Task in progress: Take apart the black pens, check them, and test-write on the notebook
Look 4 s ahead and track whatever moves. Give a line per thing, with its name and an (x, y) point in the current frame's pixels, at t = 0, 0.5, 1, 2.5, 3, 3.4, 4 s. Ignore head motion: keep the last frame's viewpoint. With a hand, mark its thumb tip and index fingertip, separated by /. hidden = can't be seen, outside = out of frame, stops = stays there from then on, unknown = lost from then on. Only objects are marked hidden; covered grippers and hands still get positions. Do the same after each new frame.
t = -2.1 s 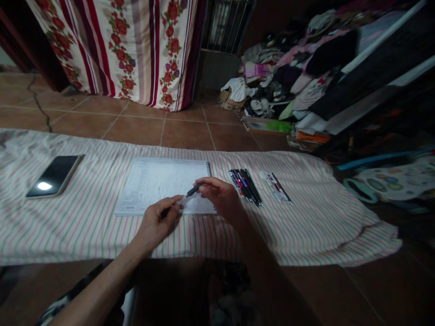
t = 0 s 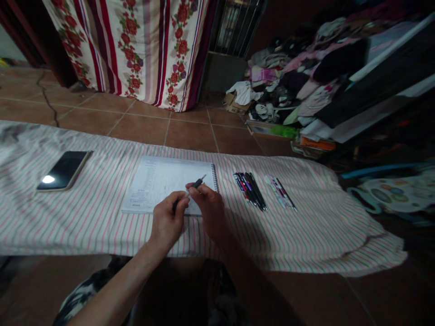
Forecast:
black pen with clear barrel: (188, 194) (190, 193) (189, 193) (187, 195) (175, 188) (183, 192) (184, 196)
left hand: (188, 199)/(189, 199) (192, 196)/(193, 203) (191, 199)/(192, 203) (192, 201)/(189, 197) (181, 193)/(177, 191) (186, 197)/(183, 195) (188, 201)/(185, 200)
right hand: (190, 188)/(185, 189) (196, 184)/(185, 183) (190, 188)/(183, 185) (207, 182)/(203, 175) (219, 179)/(215, 173) (207, 184)/(203, 178) (210, 178)/(205, 175)

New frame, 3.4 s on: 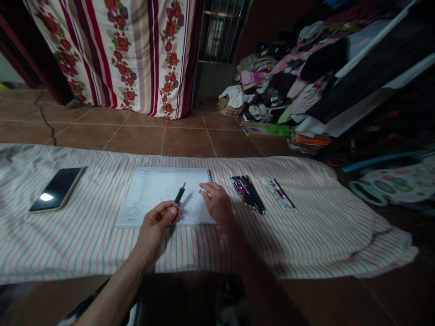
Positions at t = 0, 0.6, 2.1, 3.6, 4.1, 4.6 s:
black pen with clear barrel: (176, 203) (178, 206) (182, 211) (173, 214) (174, 218) (172, 212)
small silver pen tip: (200, 191) (201, 184) (199, 196) hidden hidden (190, 198)
left hand: (179, 208)/(178, 205) (181, 212)/(180, 210) (185, 216)/(184, 215) (168, 218)/(174, 212) (169, 220)/(176, 214) (173, 216)/(176, 213)
right hand: (203, 191)/(198, 185) (203, 185)/(199, 182) (202, 197)/(195, 194) (191, 207)/(192, 217) (189, 202)/(197, 225) (194, 195)/(190, 191)

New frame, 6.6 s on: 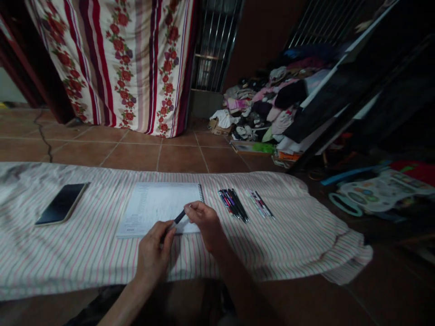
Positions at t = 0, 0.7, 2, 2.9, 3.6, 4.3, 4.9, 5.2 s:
small silver pen tip: (186, 209) hidden hidden hidden hidden outside outside outside

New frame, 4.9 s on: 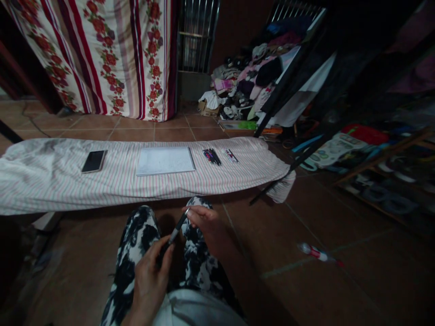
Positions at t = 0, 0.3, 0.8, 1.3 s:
left hand: (172, 248)/(172, 238) (175, 248)/(175, 241) (179, 245)/(179, 241) (182, 237)/(182, 239)
right hand: (188, 212)/(183, 210) (187, 211)/(183, 211) (190, 210)/(186, 211) (187, 224)/(178, 210)

